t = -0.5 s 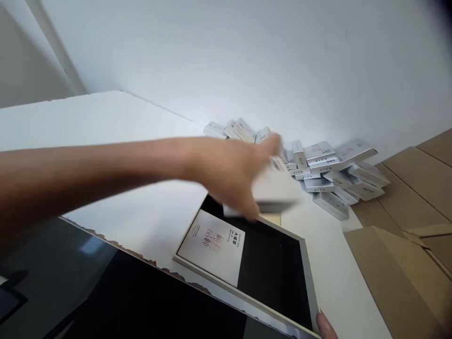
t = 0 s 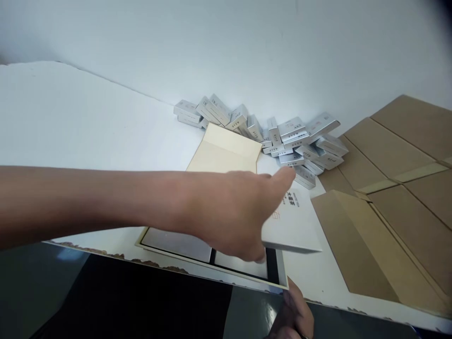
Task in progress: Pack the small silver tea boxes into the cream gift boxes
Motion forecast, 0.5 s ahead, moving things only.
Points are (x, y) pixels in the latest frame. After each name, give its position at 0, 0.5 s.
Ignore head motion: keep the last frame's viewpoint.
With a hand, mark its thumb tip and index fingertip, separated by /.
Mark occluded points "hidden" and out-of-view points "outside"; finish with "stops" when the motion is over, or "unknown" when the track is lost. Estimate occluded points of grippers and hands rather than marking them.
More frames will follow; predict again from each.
tan gift box with cream lining: (215, 231) (227, 220)
small silver tea box: (288, 222) (249, 251)
left hand: (266, 262)/(279, 202) (199, 299)/(245, 219)
right hand: (295, 325)/(285, 276) (260, 300)/(257, 245)

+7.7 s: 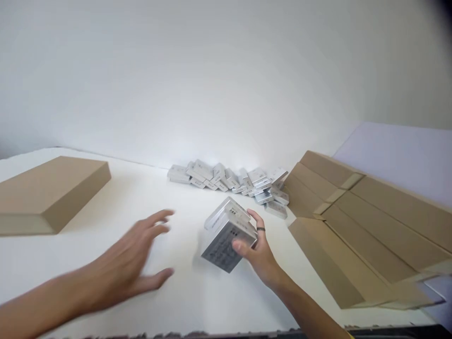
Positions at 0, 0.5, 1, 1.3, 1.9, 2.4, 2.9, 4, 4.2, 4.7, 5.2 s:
small silver tea box: (226, 247) (216, 267) (241, 279) (253, 280) (256, 267) (235, 276) (232, 280) (202, 307) (204, 304) (201, 312) (199, 316)
small silver tea box: (232, 224) (206, 248) (211, 253) (212, 252) (211, 248) (212, 246) (213, 249) (201, 278) (202, 275) (199, 285) (199, 287)
small silver tea box: (225, 212) (209, 233) (207, 232) (210, 232) (210, 229) (210, 228) (213, 228) (208, 233) (208, 233) (219, 239) (219, 233)
left hand: (172, 260)/(175, 223) (195, 293)/(200, 220) (197, 266)/(204, 223) (198, 262)/(204, 223) (197, 254)/(195, 241) (199, 255)/(194, 246) (204, 259)/(200, 252) (196, 322)/(188, 270) (200, 311)/(195, 272) (194, 320)/(190, 280) (193, 325)/(189, 283)
right hand: (235, 239)/(249, 211) (215, 283)/(229, 235) (256, 285)/(255, 265) (272, 290)/(268, 268) (253, 277)/(258, 266) (234, 290)/(239, 278) (225, 287)/(239, 249) (229, 252)/(242, 225) (207, 241)/(204, 207) (247, 238)/(236, 232) (220, 246)/(216, 214)

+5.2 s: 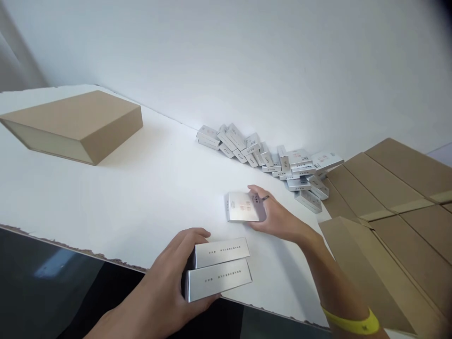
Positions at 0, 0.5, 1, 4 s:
small silver tea box: (219, 280) (220, 276) (222, 255) (165, 166)
small silver tea box: (221, 252) (222, 251) (224, 236) (167, 154)
small silver tea box: (245, 206) (223, 226) (225, 220) (168, 138)
left hand: (212, 285)/(211, 246) (207, 287)/(197, 214) (207, 270)/(210, 210) (185, 154)/(159, 120)
right hand: (244, 220)/(245, 187) (249, 245)/(246, 212) (221, 272)/(241, 210) unknown

